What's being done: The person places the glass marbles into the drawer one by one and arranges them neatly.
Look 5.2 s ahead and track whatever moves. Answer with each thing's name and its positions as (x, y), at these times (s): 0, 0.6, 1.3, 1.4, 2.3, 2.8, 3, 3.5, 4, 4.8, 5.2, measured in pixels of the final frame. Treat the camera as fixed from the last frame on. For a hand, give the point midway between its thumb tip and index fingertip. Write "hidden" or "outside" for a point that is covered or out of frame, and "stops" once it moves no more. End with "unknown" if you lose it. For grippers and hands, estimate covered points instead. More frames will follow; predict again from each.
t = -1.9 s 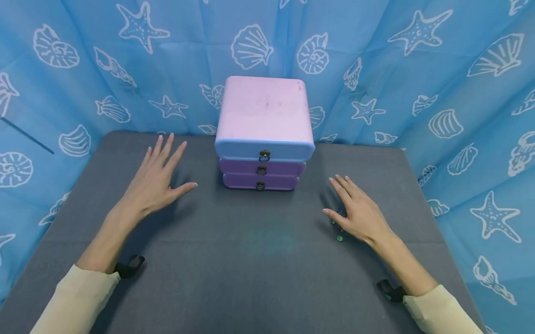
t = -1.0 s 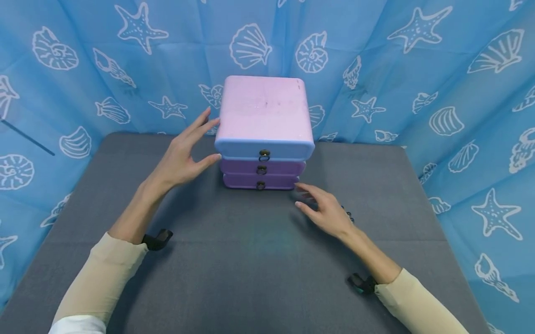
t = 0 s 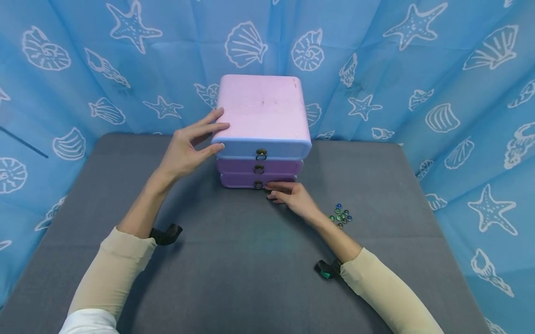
purple bottom drawer: (258, 182) (258, 182) (258, 181) (258, 183) (258, 190) (259, 195) (259, 198) (260, 202) (261, 205) stops
right hand: (274, 188) (266, 190) (262, 191) (262, 192) (263, 207) (263, 215) (263, 220) (265, 228) (264, 236) (264, 240) (267, 241)

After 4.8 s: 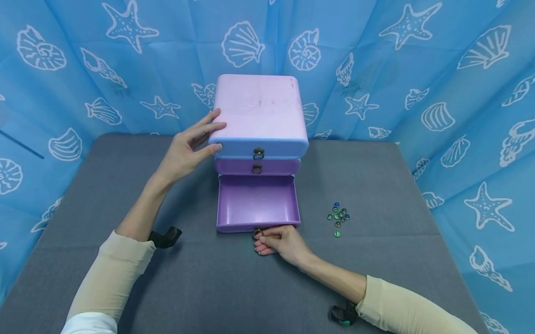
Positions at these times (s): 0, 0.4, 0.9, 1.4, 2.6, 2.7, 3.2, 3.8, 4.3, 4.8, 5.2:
right hand: (263, 240) (266, 240) (270, 242) (276, 244) (314, 229) (318, 227) (337, 226) (345, 228) (344, 232) stops

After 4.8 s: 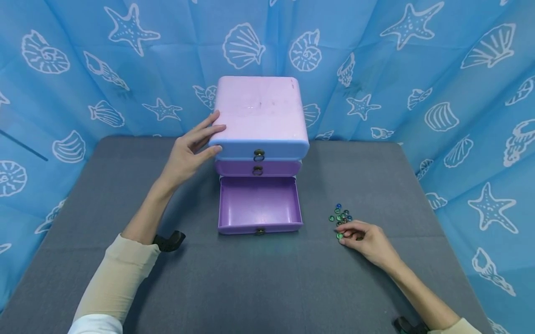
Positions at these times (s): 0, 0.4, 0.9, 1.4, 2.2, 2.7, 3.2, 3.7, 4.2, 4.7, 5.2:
green glass marble: (339, 237) (339, 236) (340, 231) (336, 224) (319, 212) (296, 205) (279, 201) (265, 196) (255, 190) (251, 188) (247, 193)
right hand: (343, 236) (342, 236) (343, 230) (341, 225) (324, 213) (302, 206) (285, 202) (271, 196) (261, 190) (255, 188) (252, 193)

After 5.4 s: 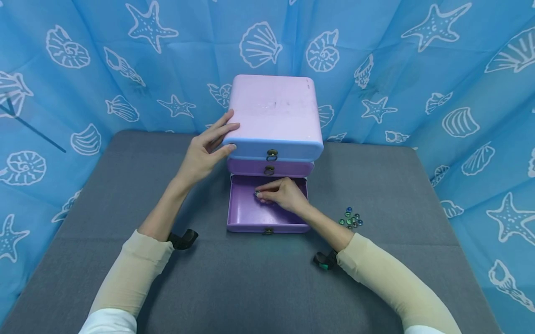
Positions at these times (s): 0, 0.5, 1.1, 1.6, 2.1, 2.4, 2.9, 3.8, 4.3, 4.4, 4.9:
green glass marble: (257, 194) (257, 198) (257, 199) (244, 214) hidden hidden hidden hidden hidden hidden hidden
right hand: (262, 194) (262, 197) (262, 198) (263, 197) (268, 196) (278, 193) (299, 190) (339, 186) (355, 195) (357, 195) (363, 202)

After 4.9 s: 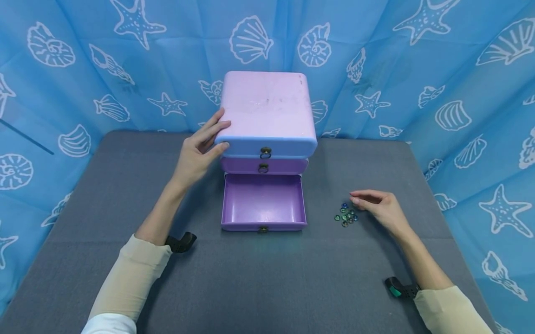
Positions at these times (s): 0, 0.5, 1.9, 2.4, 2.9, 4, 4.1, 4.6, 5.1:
dark amber glass marble: (352, 212) (352, 212) (352, 210) (353, 203) (343, 196) (306, 191) (304, 191) (291, 192) (278, 191)
right hand: (358, 197) (362, 204) (358, 209) (358, 202) (351, 196) (313, 192) (310, 191) (298, 192) (285, 192)

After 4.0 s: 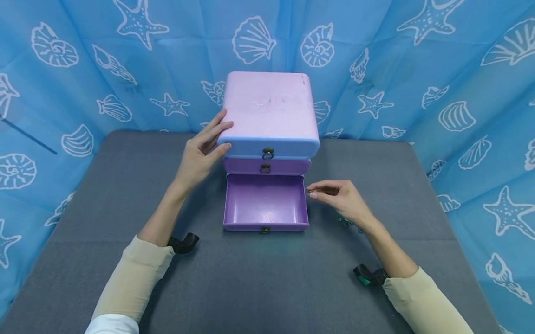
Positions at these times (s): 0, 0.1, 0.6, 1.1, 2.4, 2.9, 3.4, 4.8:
dark amber glass marble: (308, 192) (307, 192) (293, 192) (281, 192) (257, 192) (256, 195) (257, 197) (250, 220)
right hand: (315, 192) (313, 192) (300, 193) (287, 192) (262, 193) (262, 196) (263, 197) (266, 191)

